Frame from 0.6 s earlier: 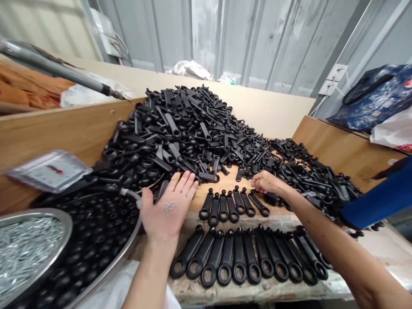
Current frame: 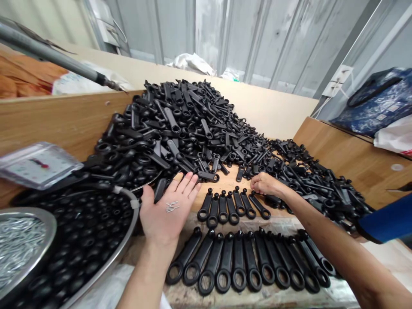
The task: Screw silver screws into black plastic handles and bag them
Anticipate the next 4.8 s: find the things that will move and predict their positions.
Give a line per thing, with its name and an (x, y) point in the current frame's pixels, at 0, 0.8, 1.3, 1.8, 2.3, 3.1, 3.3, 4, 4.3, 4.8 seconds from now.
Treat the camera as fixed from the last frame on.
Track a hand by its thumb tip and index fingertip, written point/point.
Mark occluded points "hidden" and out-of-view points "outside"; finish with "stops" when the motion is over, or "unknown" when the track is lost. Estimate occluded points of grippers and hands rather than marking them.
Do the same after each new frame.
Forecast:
bunch of small silver screws: (173, 207) (173, 207) (173, 207) (173, 206) (174, 207) (173, 206) (173, 206) (180, 208) (188, 213) (187, 212)
black plastic handle with ring end: hidden (271, 187) (270, 185) (266, 186) (260, 188) (257, 193) (262, 197) (260, 200) (262, 203) (263, 205)
left hand: (152, 184)/(182, 173) (153, 184)/(182, 174) (153, 184)/(183, 173) (153, 184)/(182, 173) (154, 184)/(183, 174) (154, 184)/(183, 173) (155, 184)/(184, 174) (163, 183)/(191, 175) (170, 186)/(200, 177) (165, 186)/(191, 177)
right hand: (257, 189)/(252, 191) (273, 192)/(275, 191) (274, 190)/(275, 190) unknown

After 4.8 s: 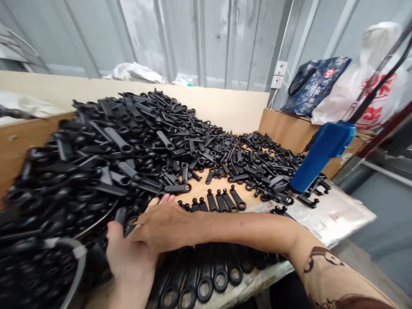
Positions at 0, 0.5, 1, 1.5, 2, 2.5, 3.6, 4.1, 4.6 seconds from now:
left hand: (117, 218)/(154, 197) (124, 222)/(163, 199) (116, 221)/(156, 197) (118, 216)/(153, 197) (118, 214)/(155, 197) (117, 216)/(153, 197) (123, 220)/(160, 198) (126, 219)/(162, 200) (133, 216)/(167, 198)

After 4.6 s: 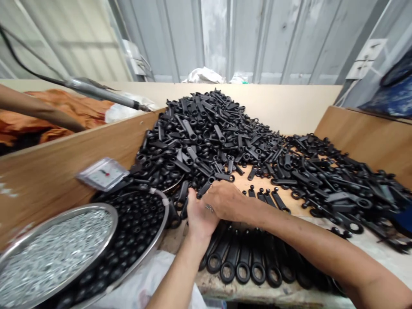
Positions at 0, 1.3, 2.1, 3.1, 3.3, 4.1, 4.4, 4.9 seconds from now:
right hand: (212, 203)/(211, 207) (267, 187)/(262, 189) (209, 208)/(214, 215) (259, 183)/(258, 187) (256, 183)/(255, 187) (256, 188)/(252, 192) (235, 188)/(230, 188) (211, 204)/(209, 207)

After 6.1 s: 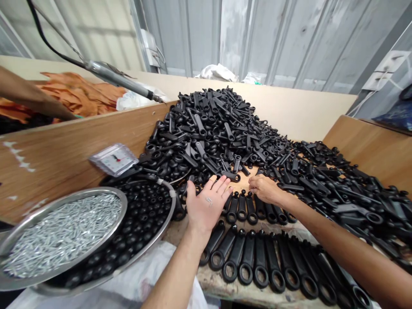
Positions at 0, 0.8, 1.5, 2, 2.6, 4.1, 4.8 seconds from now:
right hand: (252, 188)/(251, 194) (214, 206)/(217, 214) (221, 203)/(221, 211) (219, 207)/(215, 211) (217, 205)/(213, 210) (242, 182)/(240, 188) (238, 182)/(241, 185)

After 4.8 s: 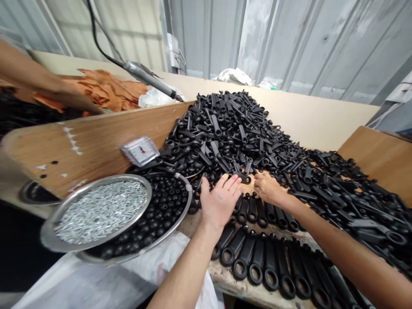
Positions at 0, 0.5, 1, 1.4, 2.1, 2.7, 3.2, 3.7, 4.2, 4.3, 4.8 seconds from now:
left hand: (206, 177)/(229, 173) (211, 178)/(232, 180) (209, 177)/(232, 175) (201, 176)/(223, 170) (202, 175)/(224, 170) (203, 176)/(228, 173) (203, 176)/(226, 173) (198, 176)/(222, 170) stops
right hand: (251, 183)/(253, 187) (228, 194)/(225, 200) (226, 196)/(227, 198) (248, 187)/(248, 190) (248, 192)/(250, 196) (223, 194)/(223, 198) (223, 193)/(224, 197) (245, 181)/(248, 185) (245, 186)/(244, 188) (245, 186)/(244, 187) (253, 189)/(251, 190)

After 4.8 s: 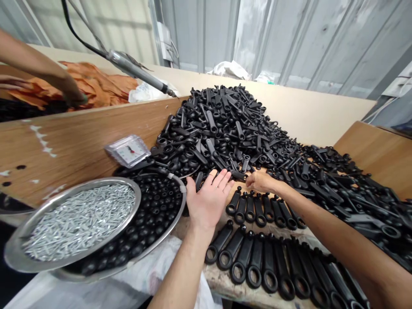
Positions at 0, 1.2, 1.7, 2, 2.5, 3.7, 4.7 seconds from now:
left hand: (191, 177)/(216, 169) (193, 175)/(217, 169) (193, 175)/(217, 168) (194, 174)/(217, 168) (193, 175)/(216, 168) (192, 175)/(215, 168) (200, 175)/(221, 171)
right hand: (250, 187)/(247, 188) (244, 190)/(248, 189) (254, 191)/(253, 189) (250, 190)/(252, 190) (251, 187)/(252, 183) (256, 188)/(251, 190) (255, 178)/(252, 179)

